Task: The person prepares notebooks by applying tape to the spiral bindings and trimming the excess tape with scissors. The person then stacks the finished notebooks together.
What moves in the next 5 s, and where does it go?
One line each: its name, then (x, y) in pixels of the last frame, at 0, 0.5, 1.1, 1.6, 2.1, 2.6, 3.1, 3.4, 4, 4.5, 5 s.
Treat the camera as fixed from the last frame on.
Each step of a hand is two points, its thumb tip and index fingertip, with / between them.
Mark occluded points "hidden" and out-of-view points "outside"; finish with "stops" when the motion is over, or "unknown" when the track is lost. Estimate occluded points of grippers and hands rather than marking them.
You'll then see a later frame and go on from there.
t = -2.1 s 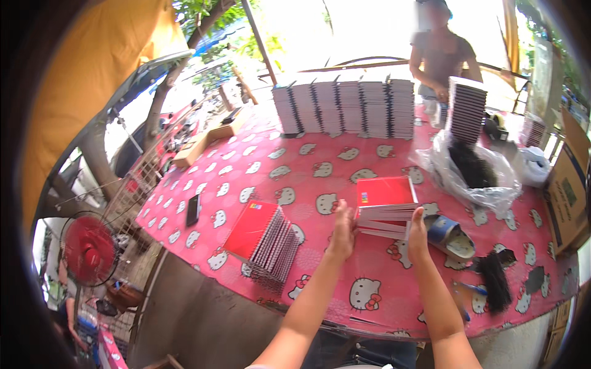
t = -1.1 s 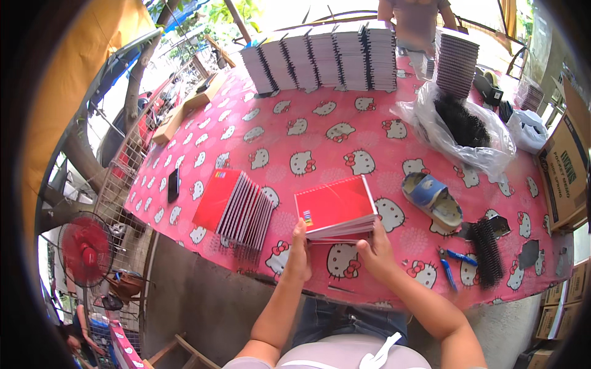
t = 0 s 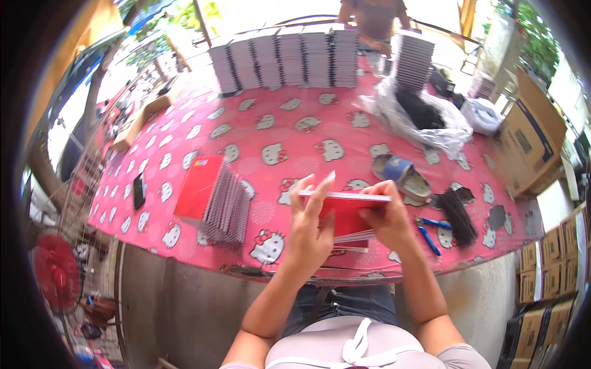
red notebook: (346, 210) (359, 210) (359, 213) (361, 212) (365, 213) (365, 208) (353, 209) (349, 212) (339, 212) (342, 213) (317, 213)
blue slipper: (401, 177) (401, 177) (401, 177) (401, 177) (397, 175) (396, 174) (407, 152) (358, 158) (378, 183) stops
blue-handled pliers: (428, 231) (428, 231) (428, 231) (428, 231) (428, 231) (428, 231) (428, 231) (428, 231) (422, 228) (376, 253) (364, 260)
black spiral coil: hidden (455, 203) (407, 202) (406, 202) (418, 207) (401, 202) (362, 193) (351, 197) (362, 213) (365, 215) (327, 199)
left hand: (320, 213)/(305, 175) (360, 196)/(359, 185) (368, 202)/(358, 192) (369, 202)/(359, 193) (369, 206)/(362, 193) (373, 208)/(359, 195) (330, 197)/(316, 174) (321, 203)/(314, 183) (355, 241)/(354, 237) (353, 243)/(356, 233) (296, 225)/(287, 226)
right hand: (360, 211)/(370, 195) (444, 210)/(452, 202) (405, 205)/(406, 189) (393, 199)/(395, 189) (405, 182)/(414, 172) (404, 184)/(406, 167) (380, 170)/(377, 152) (381, 171)/(380, 153) (415, 232)/(422, 216) (367, 263)/(376, 241) (376, 253)/(375, 246)

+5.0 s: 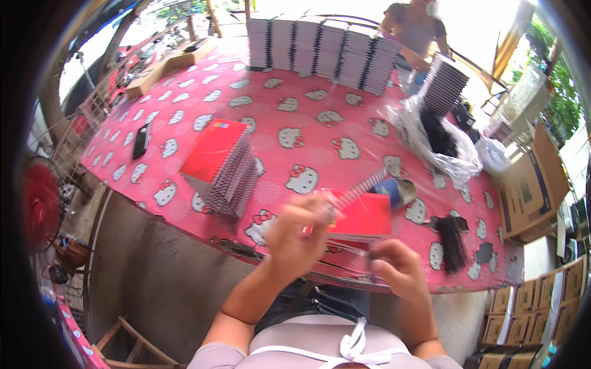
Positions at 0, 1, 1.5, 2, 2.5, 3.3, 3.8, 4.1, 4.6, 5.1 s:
red notebook: (342, 203) (215, 145) stops
red notebook: (360, 214) (364, 212) (362, 212) (379, 213) (377, 213) (377, 213) (369, 217) (376, 216) (377, 223) (369, 211)
blue slipper: (395, 193) (395, 193) (395, 193) (395, 193) (395, 193) (395, 193) (395, 193) (395, 180) (450, 189) (386, 171)
blue-handled pliers: (372, 260) (429, 259) stops
black spiral coil: hidden hidden hidden (452, 242) (420, 227) (417, 226) (421, 232) (422, 231) (412, 221) (378, 203)
left hand: (320, 209)/(312, 208) (310, 197)/(285, 163) (344, 208)/(343, 176) (383, 215)/(382, 207) (387, 217)/(379, 209) (386, 219)/(381, 208) (378, 223)/(379, 210) (385, 218)/(380, 206) (385, 215)/(385, 180) (339, 201)/(339, 184)
right hand: (381, 257)/(380, 250) (385, 210)/(393, 202) (369, 218)/(385, 210) (441, 236)/(449, 234) (416, 229)/(421, 214) (407, 227)/(407, 212) (405, 205)/(408, 189) (403, 197)/(408, 178) (418, 188)/(418, 173) (395, 180)/(401, 165)

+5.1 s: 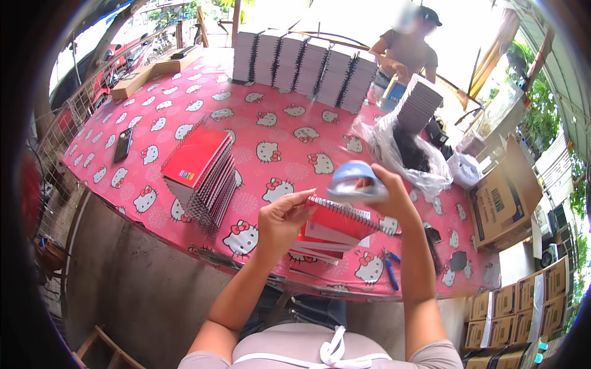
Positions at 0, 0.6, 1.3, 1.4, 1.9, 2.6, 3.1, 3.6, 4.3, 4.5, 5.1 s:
red notebook: (340, 220) (331, 217) (336, 221) (333, 221) (335, 223) (193, 156) (196, 146) stops
red notebook: hidden (360, 230) (360, 230) (360, 230) (360, 230) (360, 230) (360, 230) (321, 205) (327, 234) (337, 235) (326, 238)
blue slipper: (356, 183) (370, 196) stops
blue-handled pliers: (391, 266) (391, 266) (396, 264) (382, 273) (352, 278) (388, 261) stops
loose red notebook cover: (360, 214) (360, 214) (360, 214) (360, 214) (360, 214) (394, 190) (406, 194) (350, 215) hidden hidden hidden
black spiral coil: (349, 213) (353, 227) (350, 231) (348, 232) (354, 231) hidden hidden hidden hidden hidden hidden
left hand: (312, 212)/(311, 195) (330, 252)/(342, 246) (341, 250)/(332, 242) (344, 252)/(332, 244) (342, 248)/(341, 243) (230, 134)/(233, 112) (310, 197)/(308, 181) (318, 205)/(314, 191) (309, 231)/(308, 216) (310, 235)/(316, 230) (288, 240)/(289, 227)
right hand: (366, 192)/(371, 178) (394, 244)/(402, 234) (381, 273)/(389, 259) (364, 279)/(377, 261) (354, 275)/(348, 273) (397, 200)/(408, 203) (404, 204)/(415, 191) (346, 221)/(360, 212) (355, 244)/(358, 227) (357, 248)/(359, 230) (369, 209)/(369, 200)

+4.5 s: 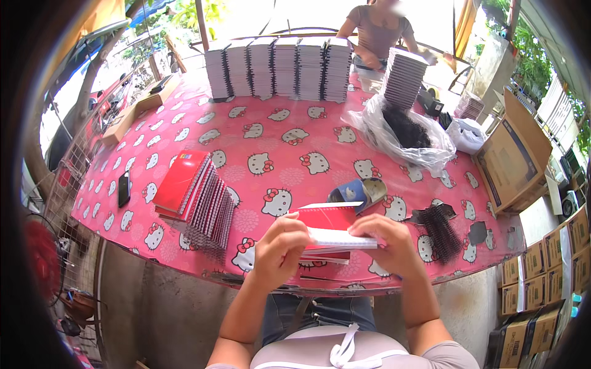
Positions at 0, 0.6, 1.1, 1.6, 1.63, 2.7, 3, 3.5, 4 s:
red notebook: (334, 240) (321, 246) (309, 223) (316, 213) (319, 217) (325, 225) (323, 228) stops
loose white punched sheet: (331, 205) (333, 204) (359, 218) hidden hidden hidden hidden hidden hidden
black spiral coil: hidden hidden hidden hidden hidden (437, 220) (374, 228) (374, 230) (385, 231)
left hand: (306, 244)/(309, 240) (286, 254)/(283, 242) (281, 222)/(275, 201) (307, 220)/(292, 196) (309, 222)/(293, 195) (343, 225)/(337, 213) (345, 228)/(335, 219) stops
right hand: (360, 247)/(356, 231) (369, 202)/(366, 193) (370, 222)/(365, 217) (368, 221)/(380, 188) (362, 223)/(378, 185) (429, 226)/(430, 218) (377, 230)/(378, 217) (366, 234)/(367, 223) (373, 203)/(375, 188)

